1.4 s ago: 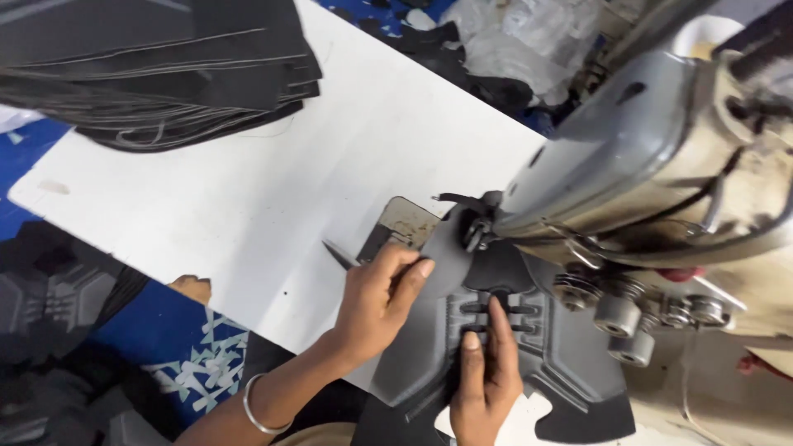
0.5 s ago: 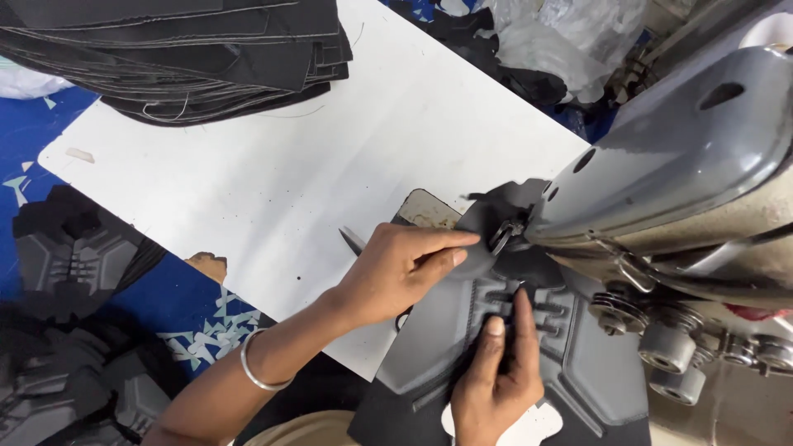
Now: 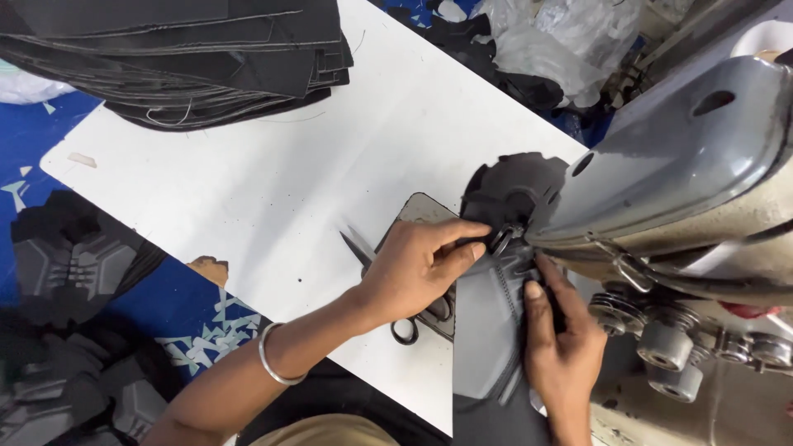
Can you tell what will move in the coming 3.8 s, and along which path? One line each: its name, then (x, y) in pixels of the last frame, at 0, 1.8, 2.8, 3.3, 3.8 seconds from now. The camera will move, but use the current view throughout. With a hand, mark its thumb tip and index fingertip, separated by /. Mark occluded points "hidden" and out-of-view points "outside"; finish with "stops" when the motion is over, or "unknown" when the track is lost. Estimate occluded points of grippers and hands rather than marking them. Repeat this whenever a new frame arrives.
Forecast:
black and grey shoe upper: (508, 291) (511, 142) (506, 139) (495, 135) (494, 153)
left hand: (480, 249)/(488, 231) (475, 198)/(472, 202) (465, 204)/(464, 198) (469, 201)/(468, 189) (446, 180)/(426, 139)

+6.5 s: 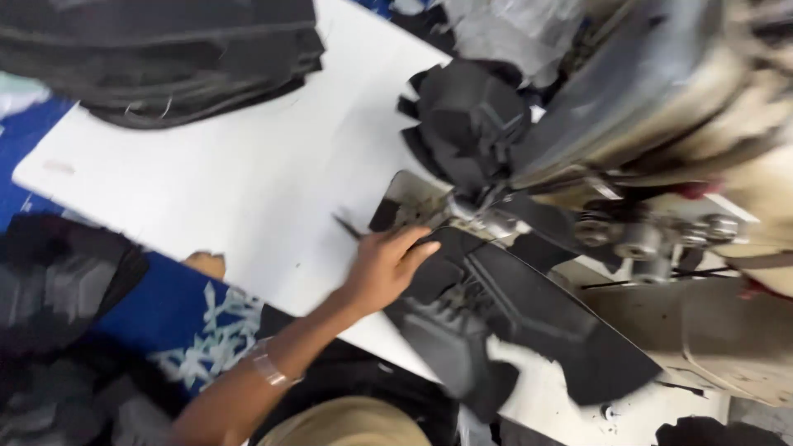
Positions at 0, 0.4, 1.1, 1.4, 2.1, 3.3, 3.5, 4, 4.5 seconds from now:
black and grey shoe upper: (489, 310) (517, 310) (487, 310) (485, 311) (481, 312) (478, 366) (474, 376) (470, 372) (483, 359)
curved grey toe overlay: hidden (492, 300) (416, 299) (410, 301) (407, 284) (425, 320) (421, 322) (420, 338) (428, 322)
left hand: (438, 255)/(432, 237) (434, 305)/(424, 295) (398, 284)/(412, 281) (395, 295)/(409, 284) (404, 285)/(400, 274) (419, 323)/(418, 298) (415, 322)/(392, 327) (419, 335)/(423, 314) (437, 319)/(470, 301)

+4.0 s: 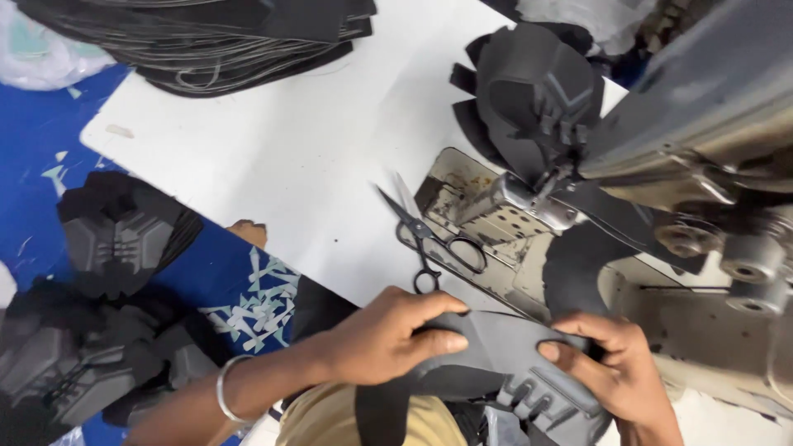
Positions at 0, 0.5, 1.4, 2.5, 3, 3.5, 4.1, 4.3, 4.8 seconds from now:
black and grey shoe upper: (539, 105) (539, 105) (539, 105) (539, 105) (539, 105) (539, 105) (475, 141) (460, 119) (452, 104)
black and grey shoe upper: (514, 384) (533, 373) (509, 262) (543, 232) (567, 225) (579, 174) (581, 181) stops
curved grey toe overlay: (458, 344) (467, 329) (448, 228) (458, 245) (498, 266) (513, 243) (519, 238) stops
black metal scissors: (419, 230) (419, 230) (419, 230) (419, 230) (419, 230) (419, 230) (434, 264) (452, 276) (455, 226)
left hand: (459, 344)/(463, 318) (481, 328)/(518, 308) (479, 217)/(503, 203) (502, 197)/(521, 169) (510, 220)/(520, 192) (516, 197)/(519, 170) (448, 188)/(447, 166) (443, 177)/(442, 173) (457, 142)/(446, 142)
right hand: (546, 354)/(549, 343) (546, 331)/(546, 323) (573, 213)/(583, 204) (507, 300)/(520, 251) (577, 324)/(535, 251) (496, 320)/(503, 315) (453, 306)/(480, 272) (457, 322)/(464, 294) (435, 251)/(451, 236)

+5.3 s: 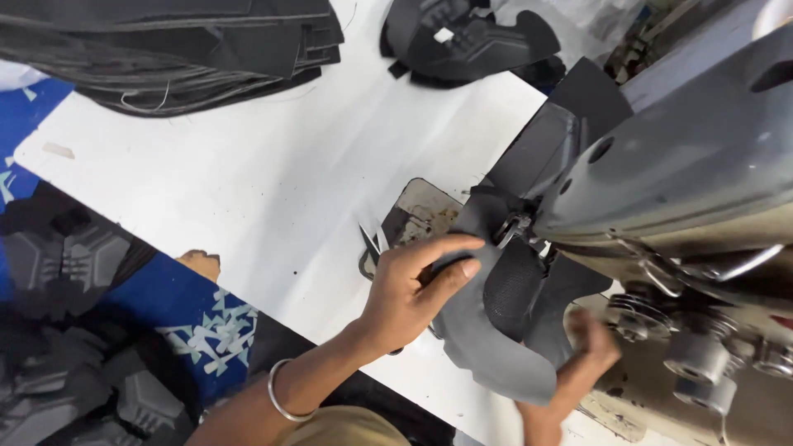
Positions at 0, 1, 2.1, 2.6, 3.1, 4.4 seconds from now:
black and grey shoe upper: (533, 254) (534, 248) (544, 271) (540, 267) (533, 272) (541, 293)
curved grey toe overlay: (468, 304) (483, 300) (496, 299) (504, 285) (495, 279) (485, 269)
left hand: (473, 268)/(477, 237) (488, 274)/(488, 239) (491, 271)/(495, 239) (468, 299)/(487, 277) (470, 306)/(480, 292) (456, 294)/(458, 287)
right hand: (510, 336)/(570, 312) (567, 339)/(527, 273) (553, 348)/(538, 266) (531, 353)/(544, 265) (525, 345)/(543, 259) (474, 344)/(539, 271)

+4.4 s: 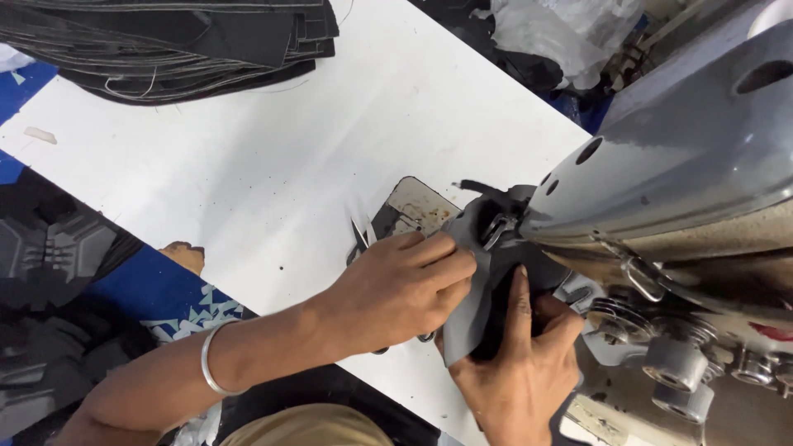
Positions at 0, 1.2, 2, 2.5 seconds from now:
black and grey shoe upper: (527, 291) (513, 323) (512, 326) (504, 318)
curved grey toe overlay: (471, 266) (466, 252) (461, 250) (456, 255)
left hand: (440, 291)/(442, 284) (427, 271)/(450, 251) (447, 266)/(462, 249) (449, 260)/(466, 244)
right hand: (460, 342)/(525, 269) (402, 312)/(517, 277) (475, 335)/(506, 305) (480, 333)/(506, 307)

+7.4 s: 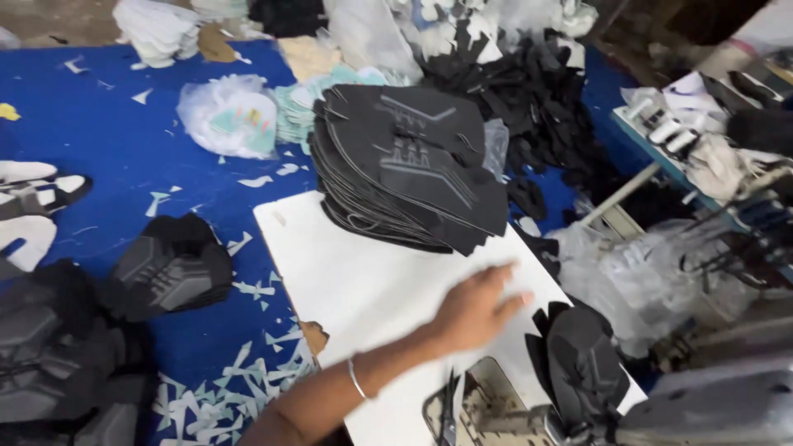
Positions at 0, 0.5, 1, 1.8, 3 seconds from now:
black and grey shoe upper: (411, 146) (435, 146) (337, 235) outside outside
curved grey toe overlay: hidden hidden hidden outside (454, 438)
left hand: (524, 297)/(511, 265) (397, 124)/(373, 83) (509, 249)/(519, 233) (444, 444)/(446, 434) (444, 433)/(437, 419)

